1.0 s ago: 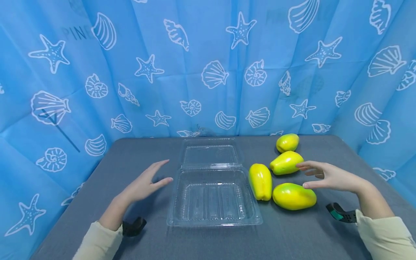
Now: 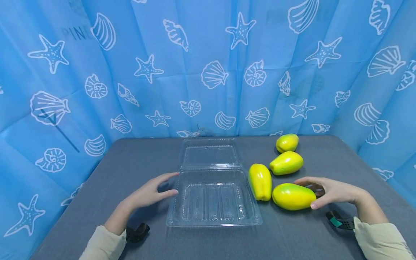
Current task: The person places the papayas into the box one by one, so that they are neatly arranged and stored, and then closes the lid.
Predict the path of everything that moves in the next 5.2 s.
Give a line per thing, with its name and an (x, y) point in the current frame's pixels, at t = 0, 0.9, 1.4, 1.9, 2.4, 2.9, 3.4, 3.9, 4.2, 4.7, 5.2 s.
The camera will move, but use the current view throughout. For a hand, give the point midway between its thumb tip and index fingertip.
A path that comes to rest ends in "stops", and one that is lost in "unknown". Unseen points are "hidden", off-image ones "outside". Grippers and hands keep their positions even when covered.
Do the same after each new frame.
yellow-green papaya: (294, 196) (293, 195) (294, 184) (289, 176) (279, 167) (266, 167) (252, 168) (238, 169) (232, 170) (223, 171) (214, 174)
right hand: (306, 192) (305, 190) (307, 181) (303, 173) (294, 164) (279, 158) (261, 158) (245, 159) (238, 160) (226, 161) (215, 165)

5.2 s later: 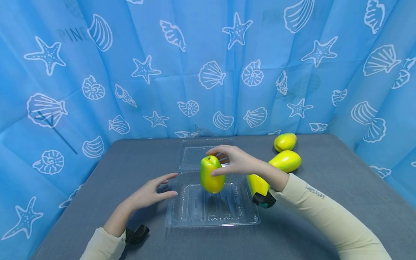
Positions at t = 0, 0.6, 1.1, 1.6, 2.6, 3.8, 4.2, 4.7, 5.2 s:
yellow-green papaya: (212, 174) (205, 177) (201, 180) (198, 182) (194, 184) stops
right hand: (213, 165) (206, 169) (199, 172) (194, 174) (187, 176) (196, 168) (215, 164) (243, 162) (263, 171)

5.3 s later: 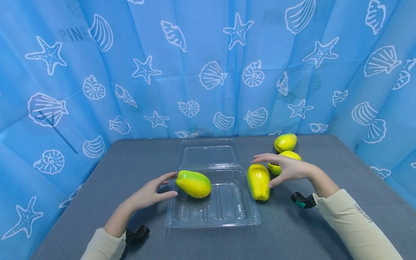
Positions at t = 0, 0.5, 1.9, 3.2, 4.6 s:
yellow-green papaya: (258, 182) (259, 182) (262, 177) (260, 169) (244, 171)
right hand: (264, 174) (262, 181) (265, 176) (265, 169) (247, 171)

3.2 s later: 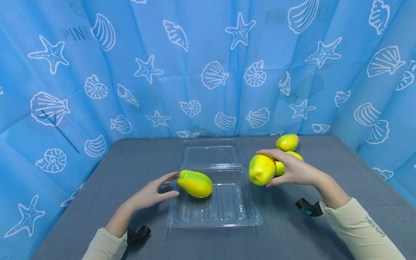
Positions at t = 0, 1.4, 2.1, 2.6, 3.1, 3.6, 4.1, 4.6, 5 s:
yellow-green papaya: (262, 170) (246, 171) (236, 176) (228, 177) (220, 179) (212, 184) (205, 191) (202, 197) (198, 201)
right hand: (267, 170) (249, 172) (240, 174) (231, 174) (223, 176) (214, 181) (207, 187) (203, 193) (200, 197)

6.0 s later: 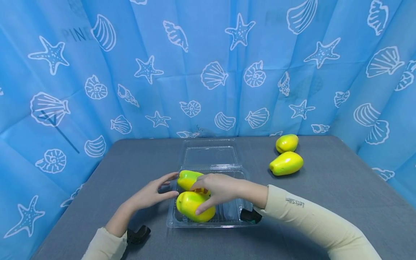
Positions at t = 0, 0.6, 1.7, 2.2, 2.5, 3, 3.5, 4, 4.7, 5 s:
right hand: (197, 202) (195, 203) (197, 197) (218, 179) (239, 167) (270, 158) (285, 157) (287, 164) (287, 163) (286, 160)

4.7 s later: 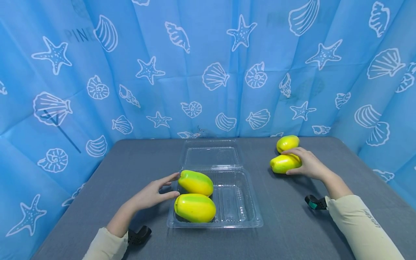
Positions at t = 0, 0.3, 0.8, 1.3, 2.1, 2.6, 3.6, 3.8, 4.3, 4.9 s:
yellow-green papaya: (285, 164) (284, 161) (280, 158) (273, 156) (259, 159) (249, 163) (231, 173) (229, 175) (227, 178) (228, 181)
right hand: (288, 164) (287, 161) (282, 158) (276, 157) (263, 159) (253, 163) (234, 172) (232, 174) (229, 176) (229, 179)

